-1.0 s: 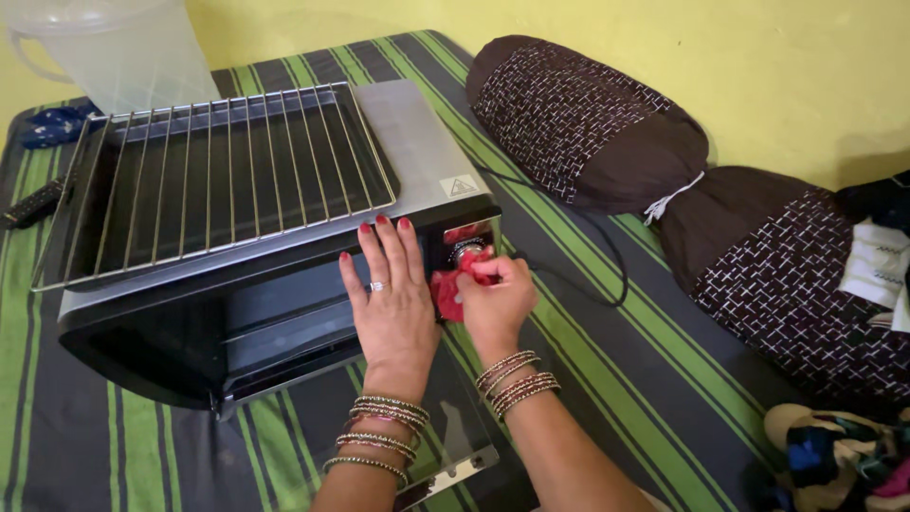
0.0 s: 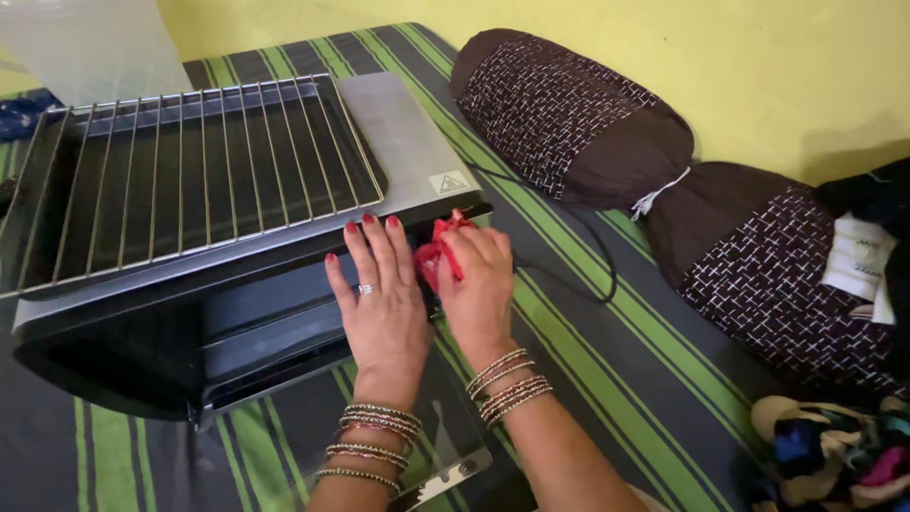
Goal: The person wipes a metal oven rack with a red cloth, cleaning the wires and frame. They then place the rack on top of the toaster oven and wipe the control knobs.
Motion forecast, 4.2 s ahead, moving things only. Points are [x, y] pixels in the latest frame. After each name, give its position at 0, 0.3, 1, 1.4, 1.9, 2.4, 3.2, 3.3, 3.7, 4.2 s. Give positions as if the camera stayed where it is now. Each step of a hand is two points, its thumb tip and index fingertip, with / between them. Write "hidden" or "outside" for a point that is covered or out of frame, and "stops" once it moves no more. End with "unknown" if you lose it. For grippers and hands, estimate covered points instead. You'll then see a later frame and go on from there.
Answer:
red cloth: [439, 253] [433, 252] [443, 294] [472, 285] [441, 292] [446, 292] [453, 278] [455, 278] [451, 278] [458, 281]
right hand: [445, 256]/[445, 234] [425, 285]/[420, 261] [445, 294]/[451, 274] [487, 270]/[494, 266] [446, 284]/[453, 271] [462, 278]/[470, 274] [464, 267]/[483, 266] [468, 262]/[485, 261] [455, 272]/[477, 251] [466, 268]/[478, 253]

